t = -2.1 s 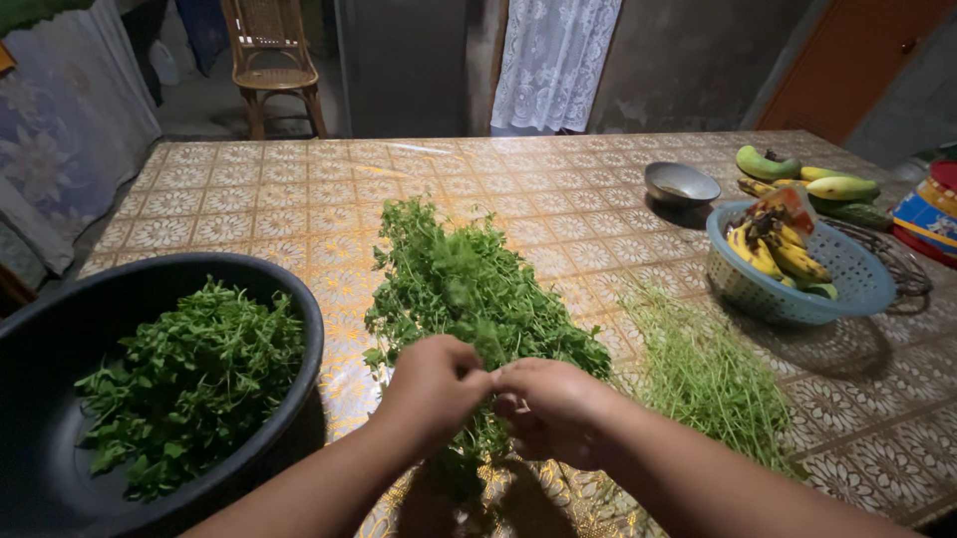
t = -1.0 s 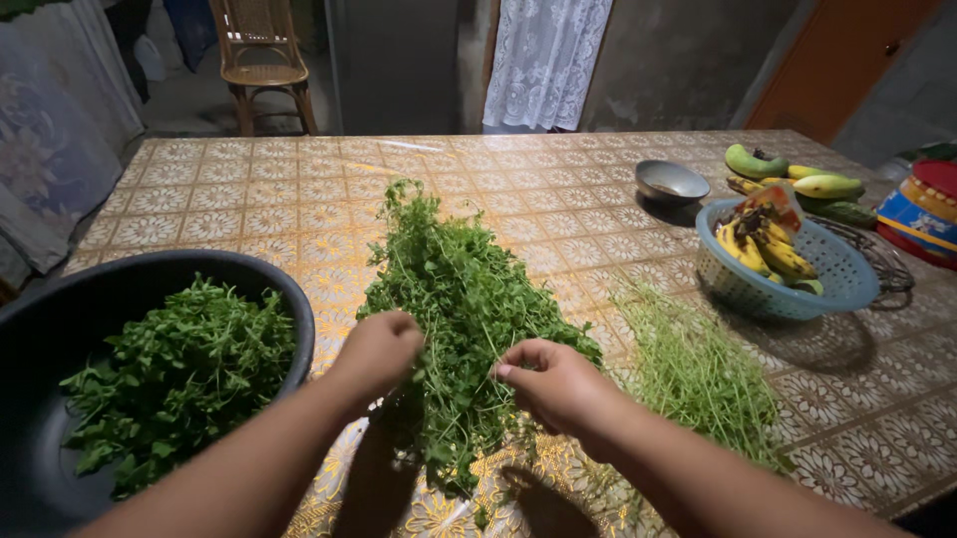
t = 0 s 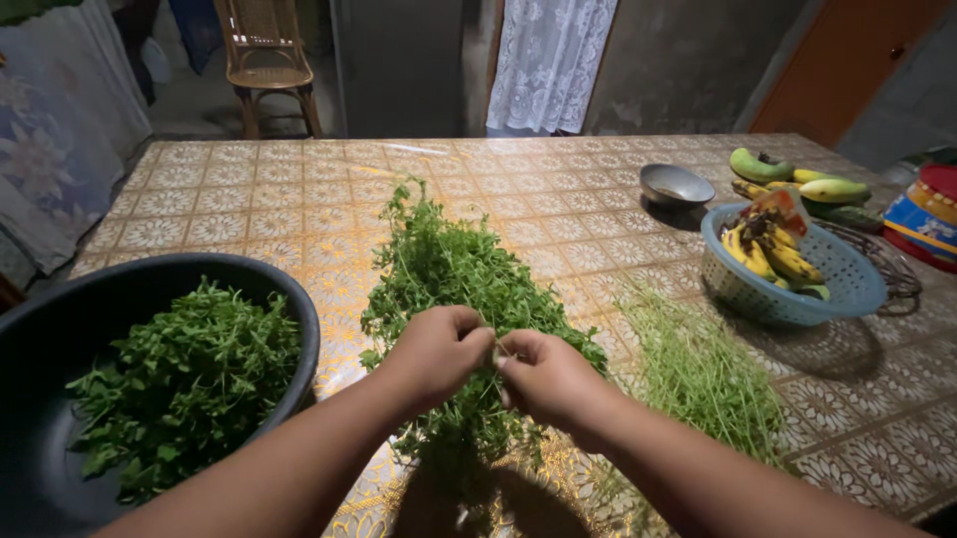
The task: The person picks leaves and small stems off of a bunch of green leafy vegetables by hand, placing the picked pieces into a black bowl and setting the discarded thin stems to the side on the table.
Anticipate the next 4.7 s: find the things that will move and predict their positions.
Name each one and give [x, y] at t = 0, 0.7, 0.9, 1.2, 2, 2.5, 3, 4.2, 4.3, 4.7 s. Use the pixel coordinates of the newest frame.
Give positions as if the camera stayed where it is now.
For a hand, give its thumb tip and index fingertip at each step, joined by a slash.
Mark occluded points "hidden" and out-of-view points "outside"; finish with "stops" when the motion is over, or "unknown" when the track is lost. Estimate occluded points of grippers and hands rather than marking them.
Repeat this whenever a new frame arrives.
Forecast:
leafy green sprig: [464, 299] [454, 307] [446, 298] [440, 298] [449, 299] [449, 295] [458, 301] [445, 287] [438, 286] [445, 308]
left hand: [485, 338]/[483, 346] [463, 303]/[470, 324] [436, 269]/[435, 284] [423, 260]/[430, 270] [439, 301]/[443, 314] [429, 316]/[443, 326] [438, 337]/[440, 340] [451, 303]/[447, 330] [454, 300]/[455, 330] [430, 269]/[455, 288]
right hand: [499, 362]/[490, 365] [478, 376]/[480, 392] [484, 389]/[490, 406] [484, 387]/[477, 386] [510, 342]/[495, 358] [488, 353]/[480, 367] [494, 356]/[483, 369] [490, 366]/[538, 319] [489, 367]/[526, 284] [456, 370]/[453, 382]

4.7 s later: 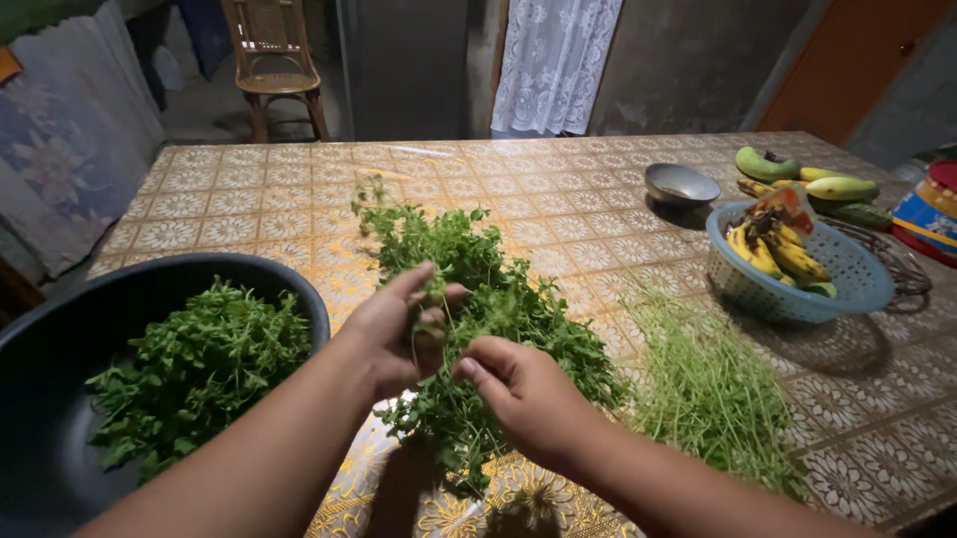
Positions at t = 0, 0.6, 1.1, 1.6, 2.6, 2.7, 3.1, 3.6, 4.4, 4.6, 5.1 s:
leafy green sprig: [449, 306] [480, 319] [468, 326] [501, 332] [484, 324] [475, 325] [454, 321] [467, 313] [478, 318] [492, 334] [496, 326]
left hand: [433, 268]/[458, 287] [430, 264]/[432, 256] [458, 376]/[449, 367] [260, 295]/[226, 270] [443, 289]/[441, 305] [440, 290]/[440, 308] [431, 305]/[435, 316] [440, 327]/[452, 318] [450, 335]/[460, 331] [471, 346]/[479, 341] [484, 374]/[497, 365]
right hand: [459, 368]/[456, 379] [497, 363]/[493, 369] [469, 366]/[463, 367] [550, 326]/[548, 334] [548, 395]/[547, 418] [571, 376]/[574, 397] [710, 243]/[746, 230] [626, 422]/[642, 384] [690, 358]/[684, 349] [659, 348]/[679, 326] [510, 279]/[503, 306]

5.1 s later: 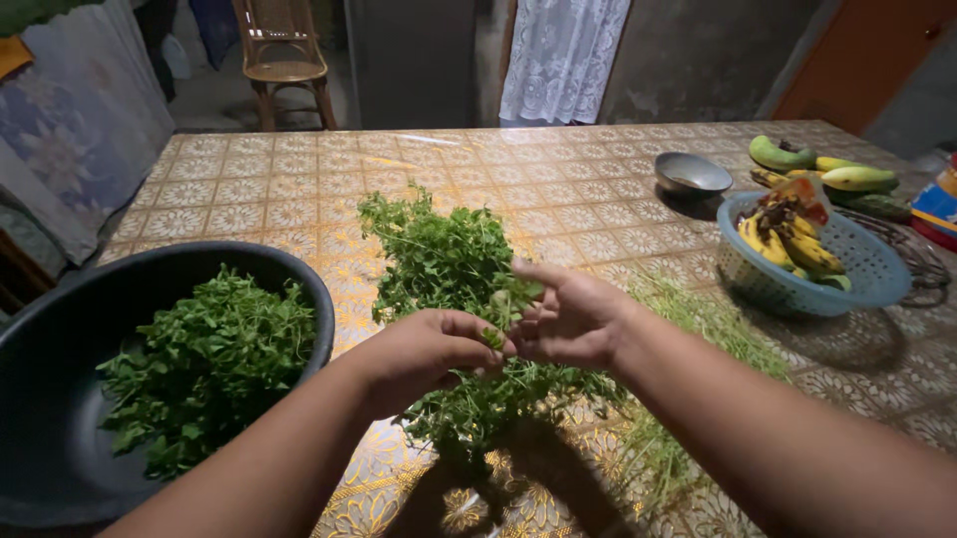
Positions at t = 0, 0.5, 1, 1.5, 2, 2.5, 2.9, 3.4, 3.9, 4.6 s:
leafy green sprig: [502, 317] [517, 316] [505, 296] [480, 282] [454, 280] [465, 309] [487, 335] [488, 344] [475, 338] [493, 323]
left hand: [491, 364]/[504, 356] [497, 294]/[502, 307] [448, 298]/[463, 283] [470, 254]/[461, 275] [428, 259]/[468, 260] [436, 265]/[471, 262] [486, 327]/[490, 322] [476, 372]/[474, 361] [423, 298]/[431, 308] [484, 360]/[482, 357]
right hand: [517, 270]/[510, 297] [518, 321]/[522, 302] [543, 319]/[532, 283] [559, 286]/[528, 290] [515, 313]/[563, 283] [475, 352]/[474, 350] [490, 366]/[493, 359] [492, 362]/[493, 355] [488, 393]/[487, 382] [492, 374]/[498, 370]

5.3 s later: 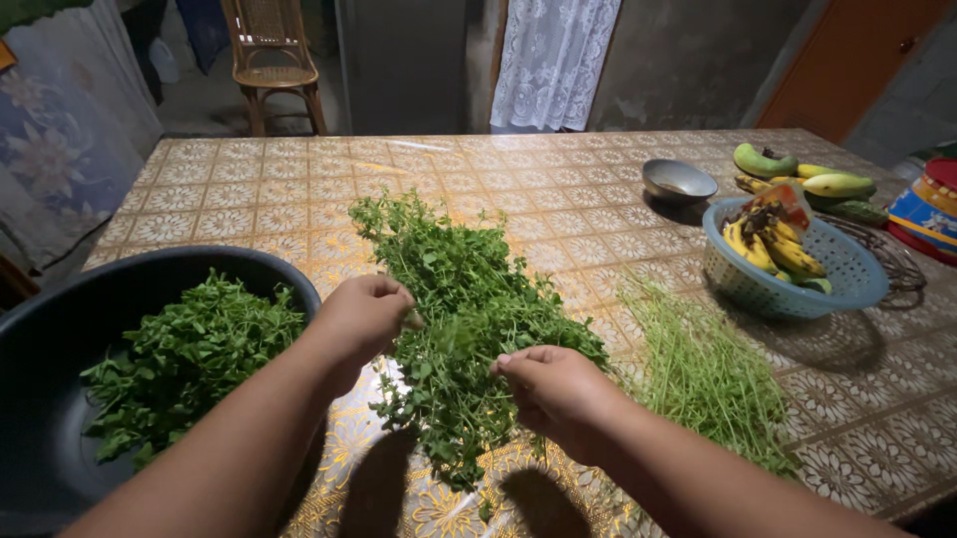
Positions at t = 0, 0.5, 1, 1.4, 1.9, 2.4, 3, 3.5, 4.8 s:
leafy green sprig: [476, 332] [479, 335] [489, 335] [478, 336] [499, 326] [453, 320] [457, 316] [460, 319] [475, 349]
left hand: [406, 300]/[413, 308] [469, 355]/[458, 365] [471, 364]/[460, 363] [415, 336]/[432, 330] [487, 343]/[484, 350] [304, 279]/[299, 279] [460, 339]/[448, 341] [419, 299]/[423, 314] [466, 363]/[462, 364]
right hand: [500, 360]/[497, 374] [479, 384]/[479, 388] [487, 368]/[494, 374] [493, 361]/[495, 366] [488, 368]/[486, 371] [462, 336]/[455, 350] [461, 344]/[458, 350] [495, 340]/[492, 342] [487, 351]/[486, 358]

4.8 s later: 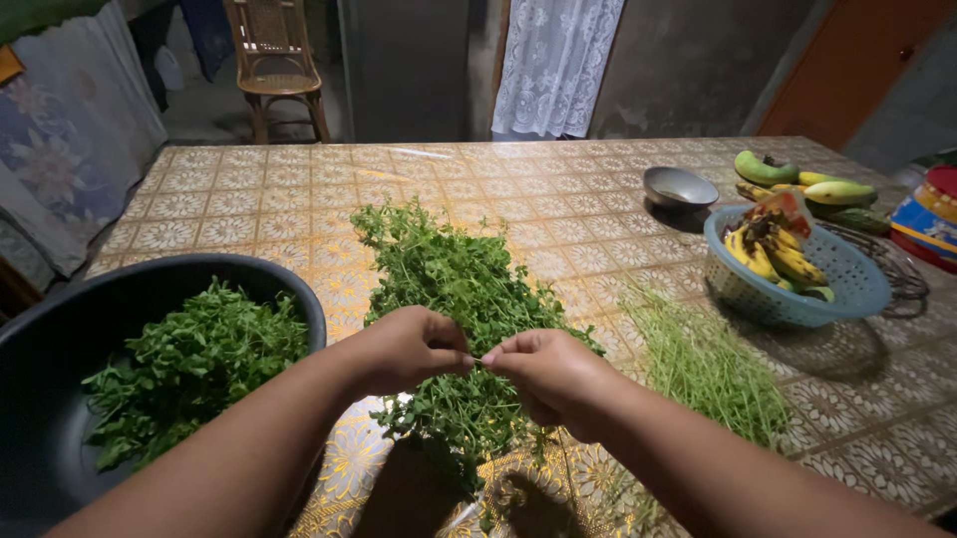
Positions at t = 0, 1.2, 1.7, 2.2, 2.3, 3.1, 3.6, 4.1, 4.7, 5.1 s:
leafy green sprig: [478, 356] [484, 344] [482, 351] [469, 344] [468, 345] [483, 329] [479, 336] [498, 353] [492, 351] [450, 345]
left hand: [470, 369]/[465, 370] [467, 328]/[466, 332] [472, 342]/[467, 346] [388, 325]/[384, 318] [310, 292]/[304, 295] [482, 321]/[468, 304] [470, 330]/[459, 316] [356, 282]/[372, 278] [468, 333]/[472, 326] [416, 359]/[407, 356]
right hand: [491, 358]/[489, 365] [495, 356]/[499, 361] [481, 362]/[474, 362] [478, 356]/[481, 359] [482, 350]/[478, 353] [483, 336]/[469, 335] [481, 335]/[475, 343] [505, 340]/[491, 351] [500, 337]/[494, 351] [468, 344]/[459, 357]

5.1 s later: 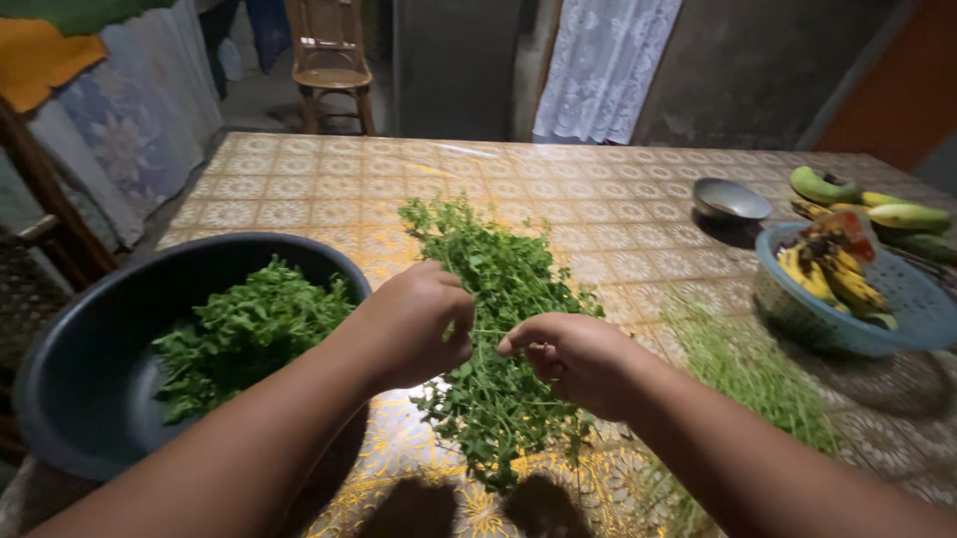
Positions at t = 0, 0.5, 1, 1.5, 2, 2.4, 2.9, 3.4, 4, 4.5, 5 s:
bunch of leafy greens: [502, 326] [502, 326] [502, 326] [502, 326] [450, 297] [437, 278] [502, 295] [488, 304] [485, 297] [488, 308] [483, 294]
leafy green sprig: [496, 336] [495, 346] [503, 318] [650, 323] hidden hidden hidden hidden hidden hidden hidden
pile of thin pale stems: [748, 392] [748, 392] [748, 392] [748, 392] [660, 353] [712, 334] [771, 369] [758, 358] stops
leafy green sprig: hidden hidden hidden hidden hidden hidden hidden [545, 364] [602, 316] [577, 355] [520, 371]
left hand: [463, 347]/[454, 343] [336, 327]/[329, 303] [232, 292]/[194, 272] [375, 277]/[342, 194] [484, 291]/[475, 249] [546, 395]/[561, 330] [528, 397]/[540, 357] [536, 365]/[534, 325] [489, 370]/[466, 308] [489, 308]/[469, 282] [505, 327]/[494, 306]
right hand: [513, 337]/[503, 349] [488, 325]/[473, 336] [498, 302]/[485, 314] [623, 232]/[637, 238] [661, 316]/[660, 306] [601, 375]/[594, 315] [686, 398]/[681, 367] [543, 341]/[546, 345] [616, 282]/[606, 292] [587, 330]/[592, 340] [516, 315]/[513, 323]

